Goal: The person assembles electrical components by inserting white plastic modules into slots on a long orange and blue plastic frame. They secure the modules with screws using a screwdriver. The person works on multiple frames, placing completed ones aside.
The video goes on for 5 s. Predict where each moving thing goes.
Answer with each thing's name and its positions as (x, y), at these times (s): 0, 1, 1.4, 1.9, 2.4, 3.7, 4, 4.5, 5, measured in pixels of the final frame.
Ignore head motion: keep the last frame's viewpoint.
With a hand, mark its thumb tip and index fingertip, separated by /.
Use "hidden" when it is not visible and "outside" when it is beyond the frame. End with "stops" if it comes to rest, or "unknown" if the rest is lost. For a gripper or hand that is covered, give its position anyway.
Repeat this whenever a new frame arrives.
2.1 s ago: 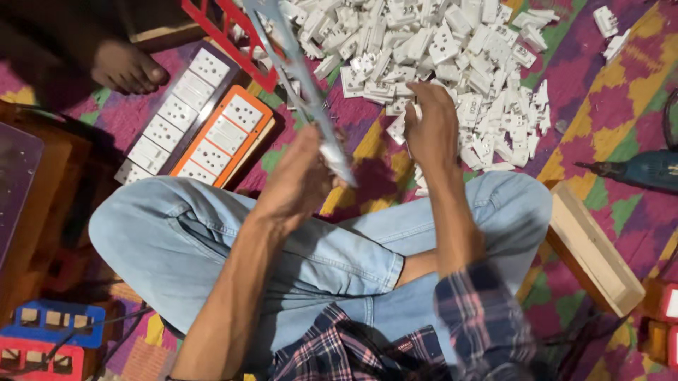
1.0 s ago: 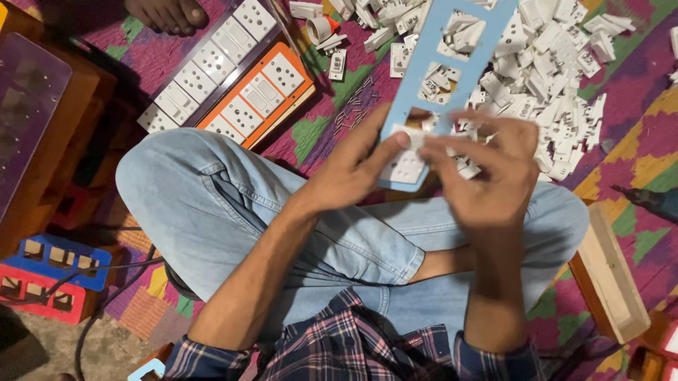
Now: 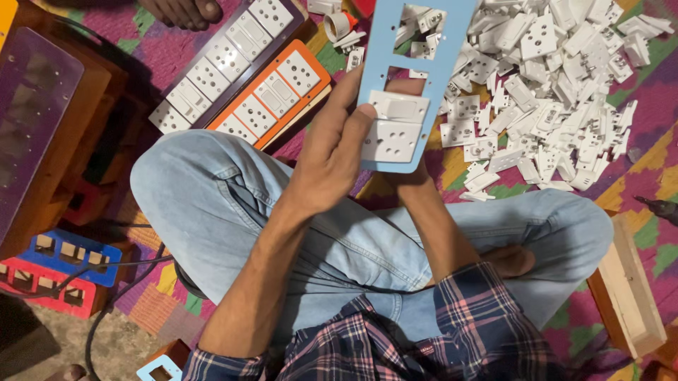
light blue faceplate: (411, 69) (448, 78) (451, 80) (450, 83) (415, 93) (408, 117) (403, 102) (396, 107) (391, 102)
white switch module: (398, 107) (427, 119) (428, 121) (429, 126) (400, 121) (390, 174) (383, 170) (381, 174) (378, 172)
left hand: (365, 112)/(372, 65) (401, 126)/(407, 85) (402, 131)/(408, 84) (404, 135)/(415, 90) (377, 112)/(389, 85) (380, 152)/(433, 135) (372, 150)/(427, 130) (370, 150)/(425, 136) (364, 144)/(418, 135)
right hand: (366, 101)/(356, 88) (417, 132)/(431, 128) (416, 131)/(428, 125) (416, 134)/(425, 127) (406, 175)/(413, 155) (413, 182)/(415, 171) (405, 184)/(409, 174) (406, 190)/(412, 174) (402, 190)/(412, 173)

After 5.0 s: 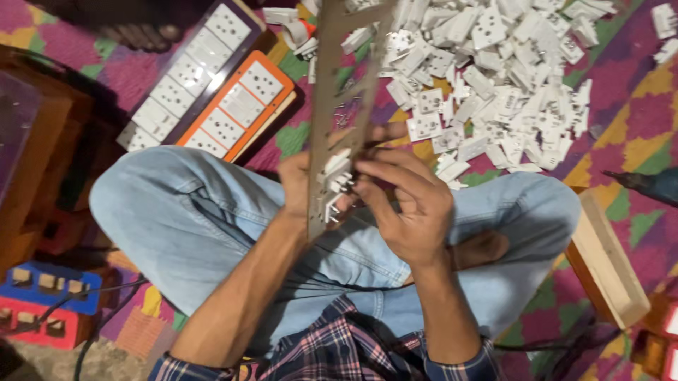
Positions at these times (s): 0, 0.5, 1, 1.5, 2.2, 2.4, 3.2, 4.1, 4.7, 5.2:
light blue faceplate: (343, 101) (341, 73) (381, 80) (409, 81) (286, 70) (316, 72) (354, 70) (383, 75) (374, 90) (363, 90)
white switch module: (339, 169) (362, 139) (379, 145) (396, 161) (302, 112) (326, 122) (351, 127) (361, 130) (367, 132) (349, 145)
white switch module: hidden hidden (463, 115) (404, 136) (291, 85) (318, 97) (347, 104) (375, 112) (370, 109) (353, 123)
left hand: (322, 144)/(374, 129) (346, 116)/(353, 101) (375, 136)/(353, 86) (394, 162)/(389, 109) (288, 91)/(285, 71) (305, 101)/(307, 75) (321, 113)/(331, 86) (352, 129)/(360, 95) (345, 115)/(356, 92) (323, 113)/(337, 92)
right hand: (362, 184)/(369, 166) (436, 118)/(450, 114) (445, 130)/(489, 91) (434, 127)/(432, 144) (336, 114)/(340, 118) (316, 123)/(327, 110) (422, 115)/(418, 106) (362, 128)/(364, 114) (402, 120)/(422, 129) (361, 167)/(359, 146)

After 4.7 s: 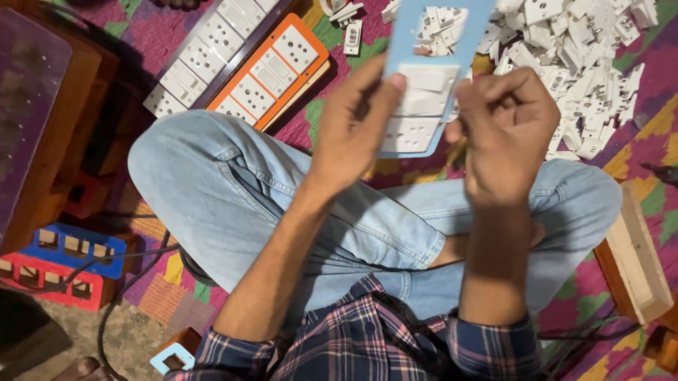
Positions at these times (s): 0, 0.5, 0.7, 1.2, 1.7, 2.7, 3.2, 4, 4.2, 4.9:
light blue faceplate: (434, 58) (422, 57) (437, 68) (414, 101) (418, 97) (393, 69) (418, 44) (427, 49) (352, 34) (359, 32)
white switch module: (422, 105) (400, 118) (402, 129) (384, 173) (387, 174) (375, 158) (411, 140) (415, 131) (368, 94) (358, 103)
white switch module: (428, 79) (406, 94) (412, 104) (397, 151) (400, 151) (384, 136) (417, 120) (419, 113) (365, 71) (361, 81)
white socket module: hidden hidden hidden hidden hidden hidden hidden (426, 78) (354, 28) (359, 36)
left hand: (400, 84)/(412, 59) (377, 81)/(391, 60) (382, 89)/(394, 65) (393, 118)/(447, 102) (397, 120)/(445, 102) (380, 101)/(435, 80) (407, 92)/(400, 73) (398, 92)/(410, 61) (337, 50)/(339, 15) (332, 54)/(328, 16)
right hand: (456, 94)/(477, 105) (395, 144)/(395, 122) (388, 140)/(387, 116) (434, 143)/(460, 129) (432, 141)/(449, 129) (403, 146)/(411, 129) (443, 84)/(465, 54) (437, 72)/(462, 44) (438, 43)/(438, 33) (422, 61)/(431, 52)

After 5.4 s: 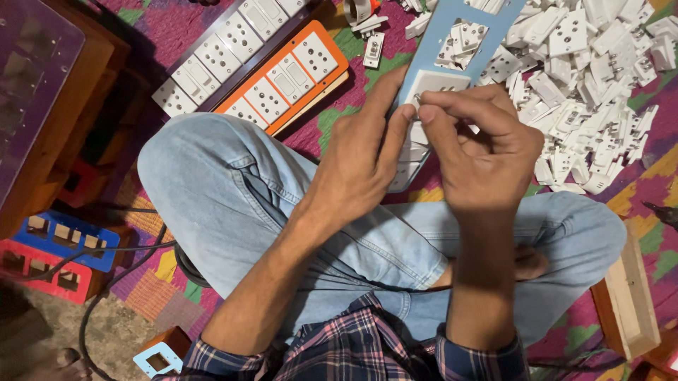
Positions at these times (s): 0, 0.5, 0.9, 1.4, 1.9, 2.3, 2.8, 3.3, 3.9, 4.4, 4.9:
light blue faceplate: (450, 69) (458, 60) (463, 68) (430, 88) (443, 96) (455, 95) (420, 117) (438, 130) (412, 121) (404, 108) (392, 89)
white switch module: (414, 151) (408, 153) (403, 154) (396, 155) (396, 179) (391, 185) (383, 206) (386, 216) (380, 218) (383, 214) (379, 219)
white switch module: (418, 134) (415, 136) (412, 137) (408, 138) (406, 159) (404, 165) (391, 188) (395, 201) (386, 204) (386, 197) (380, 204)
white socket module: (438, 93) (439, 91) (441, 94) (422, 98) (425, 116) (424, 122) (409, 155) (415, 179) (400, 173) (394, 164) (386, 175)
left hand: (409, 107)/(413, 62) (413, 110)/(416, 63) (412, 129)/(420, 79) (395, 90)/(402, 72) (389, 102)/(399, 71) (391, 107)/(402, 75) (403, 126)/(449, 112) (417, 145)/(468, 140) (394, 129)/(453, 123) (383, 115)/(459, 114) (399, 127)/(453, 121)
right hand: (427, 109)/(432, 99) (428, 111)/(432, 104) (432, 110)/(436, 111) (434, 163)/(442, 157) (399, 161)/(406, 142) (409, 153)/(404, 145) (465, 154)/(459, 146) (456, 178)/(451, 170) (427, 187)/(446, 166) (418, 184)/(445, 169) (406, 189)/(433, 165)

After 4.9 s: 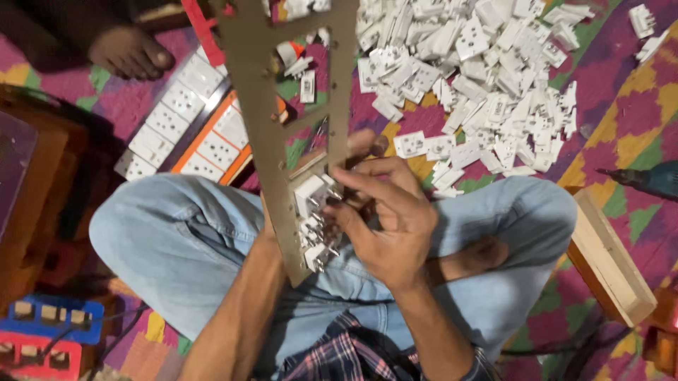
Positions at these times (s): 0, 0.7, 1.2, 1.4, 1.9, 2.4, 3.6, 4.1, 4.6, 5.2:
light blue faceplate: (299, 122) (340, 98) (369, 135) (318, 115) (291, 108) (319, 109) (350, 121) (329, 129) (357, 158) (350, 153)
white switch module: (315, 237) (346, 200) (351, 226) (323, 202) (308, 198) (319, 202) (335, 208) (317, 215) (332, 253) (335, 250)
white switch module: (312, 223) (346, 186) (356, 209) (324, 184) (306, 178) (321, 185) (338, 193) (322, 200) (336, 238) (338, 234)
white socket module: (312, 196) (348, 155) (364, 179) (323, 152) (301, 146) (324, 154) (346, 165) (324, 172) (350, 212) (344, 207)
white socket module: hidden (421, 81) (368, 140) (318, 109) (290, 102) (321, 114) (348, 129) (326, 130) (361, 178) (352, 172)
left hand: (306, 152)/(366, 136) (327, 130)/(323, 111) (352, 157)/(359, 125) (302, 127)/(303, 96) (273, 124)/(274, 90) (302, 134)/(302, 97) (326, 141)/(326, 115) (292, 129)/(307, 116) (345, 157)/(382, 137) (341, 155)/(383, 134)
right hand: (334, 205)/(348, 179) (419, 88)/(428, 74) (391, 144)/(392, 122) (387, 111)/(383, 110) (317, 157)/(316, 143) (389, 124)/(413, 114) (380, 159)/(381, 150) (365, 185)/(359, 179) (392, 165)/(386, 160) (377, 171)/(372, 161)

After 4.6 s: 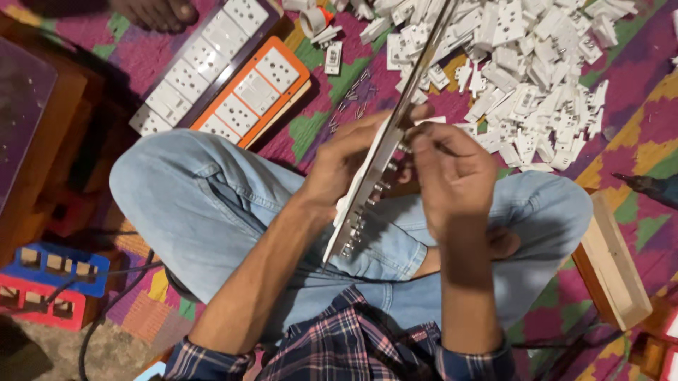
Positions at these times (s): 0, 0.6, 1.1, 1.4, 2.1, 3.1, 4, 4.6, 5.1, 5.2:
light blue faceplate: (388, 132) (380, 126) (343, 128) (333, 129) (367, 125) (350, 98) (337, 94) (397, 132) (411, 154) (415, 163)
white switch module: (353, 225) (355, 224) (341, 203) (333, 204) (340, 227) (346, 226) (349, 216) (374, 207) (373, 226) (371, 231)
white switch module: (358, 212) (359, 207) (343, 181) (334, 182) (345, 214) (348, 213) (346, 204) (379, 194) (381, 213) (381, 218)
white socket module: (374, 186) (368, 182) (347, 148) (338, 148) (350, 195) (347, 189) (344, 186) (387, 169) (397, 189) (399, 196)
white socket module: (390, 153) (380, 147) (351, 99) (341, 98) (362, 159) (352, 155) (344, 153) (396, 132) (414, 159) (419, 168)
white switch module: hidden hidden hidden hidden hidden hidden hidden (461, 81) (453, 133) (442, 135)
left hand: (378, 129)/(415, 113) (373, 127)/(415, 111) (344, 106)/(377, 86) (332, 95)/(371, 73) (363, 119)/(417, 116) (355, 123)/(413, 102) (356, 117)/(397, 107) (381, 123)/(385, 107) (403, 145)/(404, 127) (408, 151)/(413, 121)
right hand: (422, 143)/(415, 138) (406, 147)/(402, 138) (396, 164)/(380, 142) (388, 156)/(381, 138) (397, 154)/(390, 148) (378, 164)/(386, 144) (372, 173)/(380, 149) (471, 91)/(472, 78) (482, 129)/(473, 111) (461, 135)/(439, 117)

